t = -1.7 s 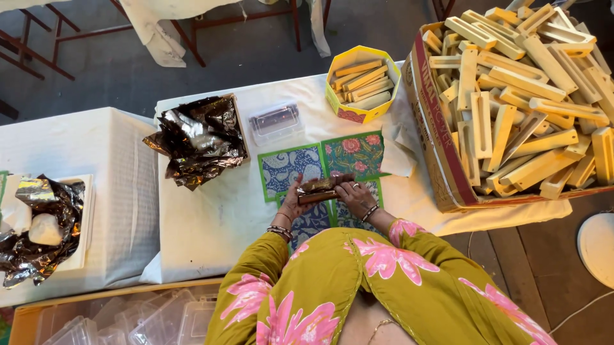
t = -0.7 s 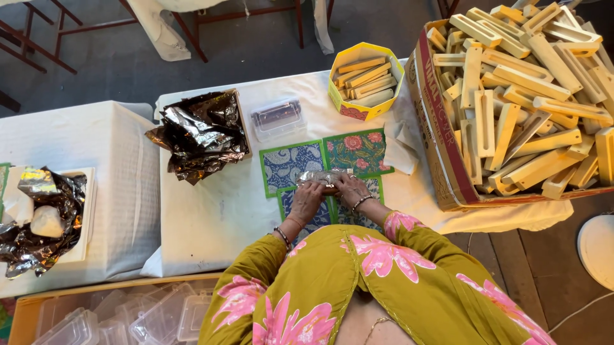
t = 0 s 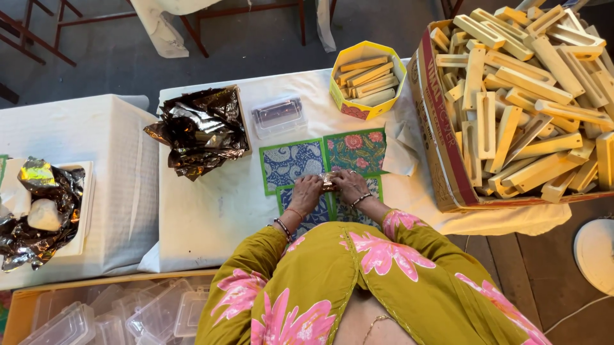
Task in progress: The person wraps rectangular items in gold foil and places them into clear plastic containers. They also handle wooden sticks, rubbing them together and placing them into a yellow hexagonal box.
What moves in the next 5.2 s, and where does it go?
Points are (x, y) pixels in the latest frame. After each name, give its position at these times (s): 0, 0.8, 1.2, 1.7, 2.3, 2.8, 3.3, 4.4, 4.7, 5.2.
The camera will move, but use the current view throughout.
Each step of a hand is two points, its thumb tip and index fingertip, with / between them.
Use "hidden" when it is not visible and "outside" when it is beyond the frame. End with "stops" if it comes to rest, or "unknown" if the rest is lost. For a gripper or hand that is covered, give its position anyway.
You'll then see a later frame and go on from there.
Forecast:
gold foil-wrapped bar: (326, 182) (328, 186) (327, 185) (318, 184) (300, 152) (324, 130) (337, 126) (316, 106) (279, 108) (267, 107)
clear plastic container: (279, 118) (279, 118) (279, 118) (279, 118) (279, 118) (279, 118) (279, 105) (274, 97) (269, 95) (265, 90)
left hand: (320, 191)/(322, 182) (319, 192)/(321, 184) (315, 191)/(320, 178) (315, 183)/(294, 164) (298, 148)/(301, 150) (285, 132)/(287, 132) (278, 131)/(262, 101) (256, 102)/(255, 106) (249, 83)/(250, 81) (244, 83)/(249, 81)
right hand: (338, 187)/(331, 179) (340, 184)/(334, 179) (340, 189)/(335, 178) (332, 194)/(331, 190) (315, 173)/(317, 153) (336, 147)/(335, 134) (353, 142)/(349, 131) (333, 114)/(328, 105) (298, 106)/(293, 100) (286, 103)/(275, 98)

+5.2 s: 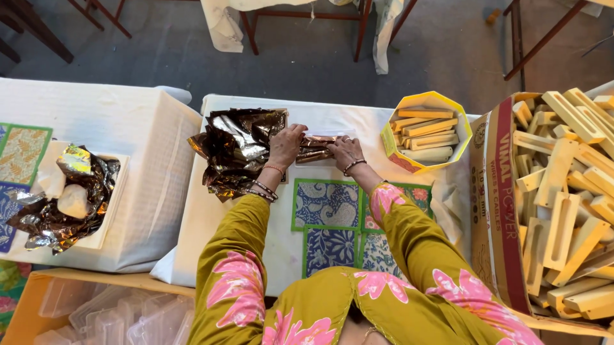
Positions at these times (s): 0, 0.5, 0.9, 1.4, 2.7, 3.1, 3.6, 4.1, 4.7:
clear plastic container: (322, 147) (323, 149) (321, 152) (317, 151) (336, 160) (377, 130) (396, 148) (390, 152) (384, 168)
left hand: (300, 130)/(306, 128) (299, 137)/(306, 133) (296, 154)/(302, 149) (295, 174)/(305, 158) (316, 167)/(301, 159) (349, 129)/(356, 132) (362, 138)/(369, 143) (357, 146)/(364, 149) (360, 163)/(358, 164)
right hand: (338, 154)/(327, 146) (334, 161)/(325, 156) (333, 164)/(325, 158) (356, 203)/(352, 192) (354, 163)/(364, 162) (411, 140)/(418, 129) (409, 175)/(422, 149) (407, 173)/(420, 152) (372, 187)/(382, 167)

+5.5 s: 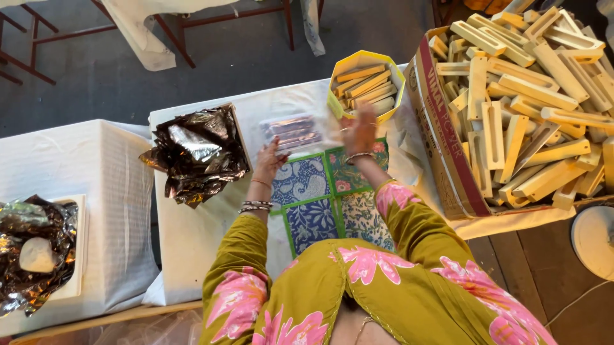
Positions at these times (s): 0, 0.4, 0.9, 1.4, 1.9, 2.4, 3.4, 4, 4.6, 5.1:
clear plastic container: (292, 133) (266, 126) (268, 120) stops
yellow polygonal box: (366, 87) (361, 92) (361, 83) (532, 63) (562, 92) (485, 296) (472, 279) (349, 123) hidden hidden
left hand: (277, 137)/(275, 141) (264, 144)/(248, 143) (278, 182)/(265, 169) (278, 186)/(271, 176) (280, 188)/(276, 180) (282, 190)/(280, 183) (283, 198)/(279, 181) (297, 198)/(281, 176) (302, 201)/(287, 181) (304, 195)/(288, 176)
right hand: (340, 119)/(360, 102) (363, 120)/(381, 111) (383, 100)/(378, 95) (558, 89)/(548, 80) (590, 126)/(586, 114) (503, 290)/(505, 292) (504, 282)/(516, 294) (383, 153)/(377, 151) outside (324, 112)/(327, 105)

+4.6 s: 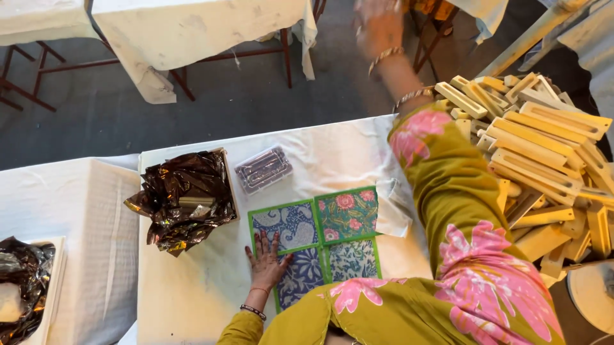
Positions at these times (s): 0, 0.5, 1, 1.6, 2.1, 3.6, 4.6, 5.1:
slotted wooden stick: (478, 201) (478, 201) (478, 201) (478, 201) (477, 179) (346, 242) (306, 239) (308, 235)
white wiping cloth: (393, 211) (393, 211) (393, 211) (393, 211) (393, 211) (393, 211) (395, 199) (396, 199)
left hand: (292, 255)/(277, 232) (294, 249)/(278, 227) (231, 230)/(221, 222) (277, 257)/(269, 235) (282, 258)/(275, 235) (323, 206)/(356, 200) (304, 232)/(309, 226) (311, 229)/(312, 210)
right hand: (358, 29)/(361, 16) (315, 165)/(317, 158) (320, 251)/(315, 237) (443, 191)/(458, 177) (468, 192)/(484, 184) (503, 181)/(506, 181) (395, 214)/(395, 202) (392, 215)/(393, 207)

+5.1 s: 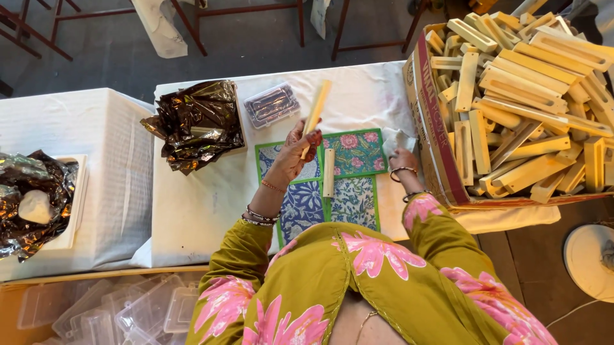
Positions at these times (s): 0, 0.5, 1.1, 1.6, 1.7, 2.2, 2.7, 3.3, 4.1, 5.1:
slotted wooden stick: (315, 115) (316, 156) (321, 156) (331, 157) (338, 157) (325, 159) (322, 163) (312, 111) (336, 141) (291, 164)
white wiping cloth: (396, 142) (318, 117) (307, 91) (329, 111) (343, 113) (329, 139) (322, 139) (313, 138) (316, 160) (324, 180)
left hand: (316, 131)/(318, 119) (314, 136)/(323, 130) (311, 134)/(324, 139) (327, 155)/(335, 159) (333, 159)/(339, 161) (314, 144)/(327, 158) (307, 136)/(327, 150) (298, 129)/(312, 122) (338, 184)/(334, 167) (307, 166)/(300, 153)
right hand: (391, 160)/(393, 152) (332, 149)/(334, 129) (313, 130)/(310, 107) (332, 133)/(342, 108) (351, 117)/(351, 109) (326, 138)/(318, 119) (323, 127)/(331, 100) (308, 134)/(324, 116) (329, 153)/(323, 139) (331, 187)/(331, 174)

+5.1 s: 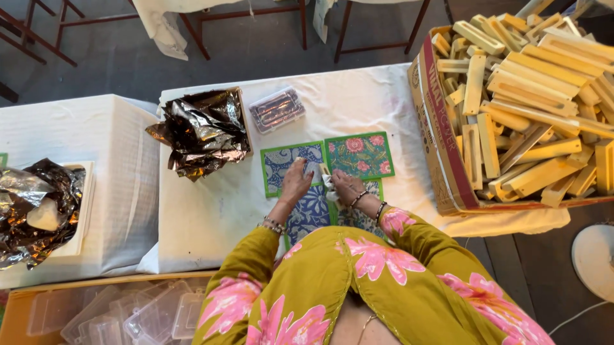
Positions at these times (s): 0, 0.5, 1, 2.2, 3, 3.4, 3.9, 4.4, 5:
slotted wooden stick: (325, 176) (329, 196) (336, 164) (336, 164) (313, 162) (325, 189) (330, 177) (339, 174) (321, 193)
white wiping cloth: (329, 186) (331, 194) (314, 170) (338, 123) (326, 154) (322, 159) (331, 133) (348, 144) (361, 166)
left hand: (312, 171)/(305, 159) (321, 182)/(327, 172) (320, 165)/(334, 169) (332, 163)/(335, 171) (310, 158)/(303, 151) (332, 195)/(336, 196) (316, 158)/(337, 177) (341, 174)/(342, 182) (302, 189)/(288, 178)
right hand: (336, 192)/(336, 180) (331, 200)/(338, 190) (324, 177)/(324, 161) (352, 118)/(340, 125) (322, 157)/(327, 154) (321, 164)/(322, 154) (330, 140)/(339, 120) (354, 143)/(351, 147) (364, 163)/(362, 168)

